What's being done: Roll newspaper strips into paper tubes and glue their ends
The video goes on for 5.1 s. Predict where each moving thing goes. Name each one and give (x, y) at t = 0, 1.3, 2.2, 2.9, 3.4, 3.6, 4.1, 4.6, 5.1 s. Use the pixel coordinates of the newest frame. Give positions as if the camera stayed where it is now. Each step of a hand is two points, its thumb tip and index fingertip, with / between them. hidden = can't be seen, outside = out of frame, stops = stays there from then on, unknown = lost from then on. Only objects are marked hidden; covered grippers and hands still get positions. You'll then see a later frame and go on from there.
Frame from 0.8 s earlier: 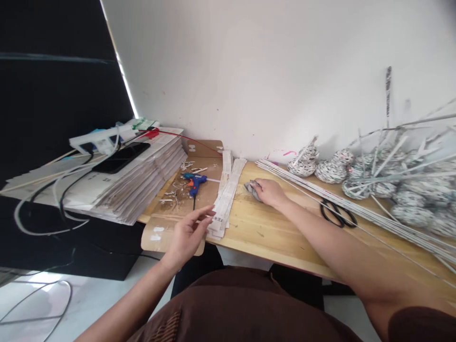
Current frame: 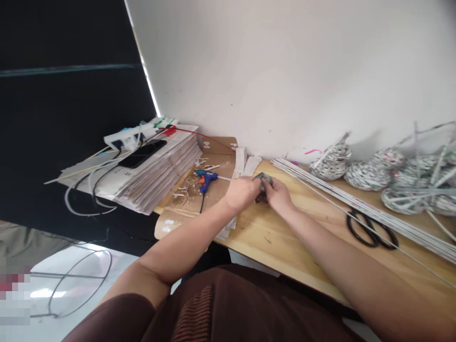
crumpled grey cloth: (262, 186) (271, 192) (271, 194) (280, 196) stops
long printed newspaper strip: (249, 167) (249, 167) (237, 186) (241, 183) (260, 166) (264, 159) (262, 158) (273, 157) (249, 135)
left hand: (260, 189)/(256, 188) (228, 208)/(219, 204) (224, 197)/(222, 190) (221, 190)/(227, 192) (223, 195)/(224, 191) (230, 197)/(229, 189) (255, 200)/(253, 175) (272, 159)/(274, 145) (247, 131)/(248, 128)
right hand: (261, 177)/(260, 185) (268, 181)/(274, 191) (259, 189)/(255, 185) (241, 201)/(244, 202) (282, 164)/(278, 169) (292, 159)/(288, 164) (305, 157)/(293, 161) (306, 162)/(299, 170) (293, 169)/(285, 171)

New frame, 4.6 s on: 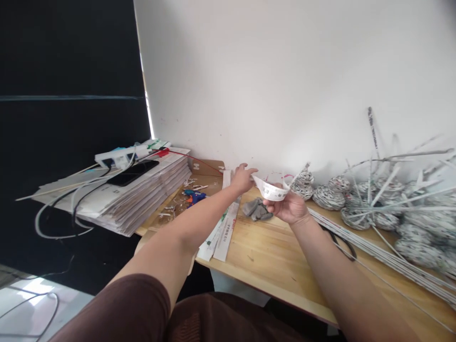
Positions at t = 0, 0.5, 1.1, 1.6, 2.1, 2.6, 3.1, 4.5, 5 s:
crumpled grey cloth: (256, 210) (256, 210) (256, 210) (256, 210) (256, 210) (256, 210) hidden (258, 197) (257, 201)
long printed newspaper strip: (254, 179) (235, 160) (205, 148) (156, 253) (188, 272) (193, 267) (212, 255) (218, 240) (219, 239)
left hand: (254, 180)/(255, 169) (233, 156)/(234, 153) (196, 141)/(201, 139) unknown
right hand: (278, 183)/(274, 190) (270, 189)/(264, 191) (272, 186)/(269, 189) (254, 194)/(255, 196) (234, 209)/(238, 212) (236, 211)/(240, 220) (250, 209)/(250, 211) (257, 204)/(254, 192) (257, 205)/(256, 210)

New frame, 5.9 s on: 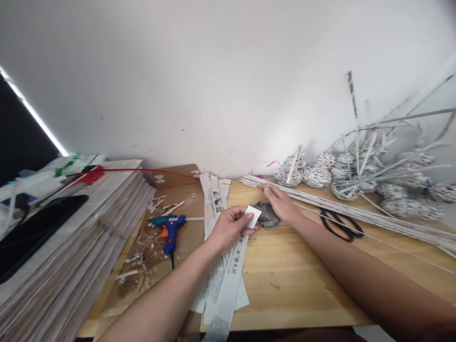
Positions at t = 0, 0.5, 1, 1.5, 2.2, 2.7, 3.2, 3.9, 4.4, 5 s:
crumpled grey cloth: (267, 216) (267, 216) (261, 216) (251, 204) (252, 210) (258, 209) (252, 208) (252, 200) (250, 197) (250, 197)
left hand: (257, 214)/(257, 216) (249, 207)/(249, 210) (242, 202)/(242, 206) (247, 207)/(247, 209) (242, 203)/(241, 205) (242, 202)/(241, 206) (242, 202)/(242, 206) (246, 206)/(246, 208) (248, 207)/(249, 210) (249, 208)/(251, 212)
right hand: (264, 188)/(258, 189) (261, 189)/(257, 192) (252, 214)/(250, 200) (250, 208)/(249, 202) (250, 218)/(245, 204) (257, 206)/(254, 203) (254, 211)/(244, 199) (254, 205)/(248, 194) (250, 207)/(244, 210) (250, 208)/(246, 214)

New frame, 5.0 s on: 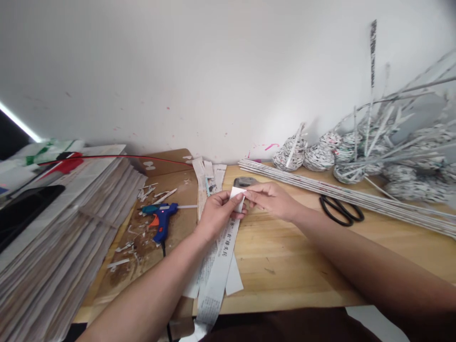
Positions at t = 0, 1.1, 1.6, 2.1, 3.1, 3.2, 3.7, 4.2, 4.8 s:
left hand: (244, 195)/(246, 198) (248, 199)/(249, 204) (245, 197)/(248, 203) (246, 198)/(249, 203) (245, 198)/(249, 203) (245, 197)/(250, 203) (248, 200)/(252, 205) (247, 199)/(250, 204) (251, 206)/(252, 205)

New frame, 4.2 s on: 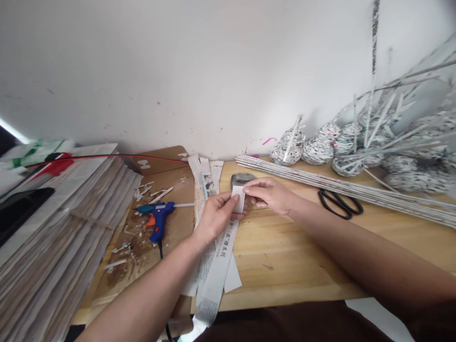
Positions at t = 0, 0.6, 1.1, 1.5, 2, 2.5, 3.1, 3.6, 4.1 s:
left hand: (243, 195)/(247, 200) (247, 202)/(249, 202) (245, 198)/(248, 203) (244, 197)/(248, 199) (248, 207)/(248, 205) (247, 200)/(246, 204) (250, 204)/(249, 206) (249, 201)/(253, 208) (251, 205)/(255, 211)
right hand: (243, 190)/(240, 193) (239, 190)/(242, 192) (238, 191)/(239, 193) (240, 190)/(239, 192) (237, 192)/(246, 196) (233, 195)/(246, 196) stops

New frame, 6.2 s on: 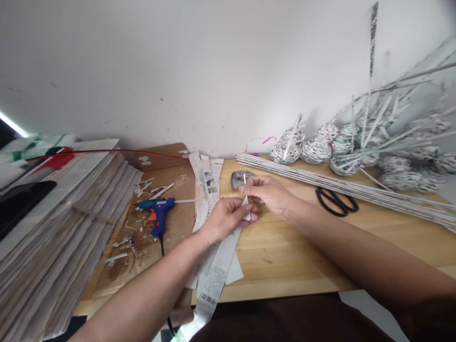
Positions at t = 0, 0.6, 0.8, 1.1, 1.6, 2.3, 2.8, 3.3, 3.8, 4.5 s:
crumpled grey cloth: (241, 179) (241, 179) (241, 179) (241, 179) (241, 179) (241, 179) (241, 179) (241, 179) (241, 179) (251, 184)
long printed newspaper strip: (213, 276) (212, 275) (212, 274) (212, 273) (212, 272) (213, 270) (215, 268) (216, 264) (217, 261) (217, 259)
right hand: (238, 190)/(250, 192) (239, 190)/(247, 193) (240, 189)/(251, 190) (245, 176)/(250, 183) (244, 194)/(239, 196) (241, 195)/(248, 197) (241, 191)/(243, 195) (243, 188)/(246, 193) (242, 192)/(243, 195) (243, 181)/(252, 182)

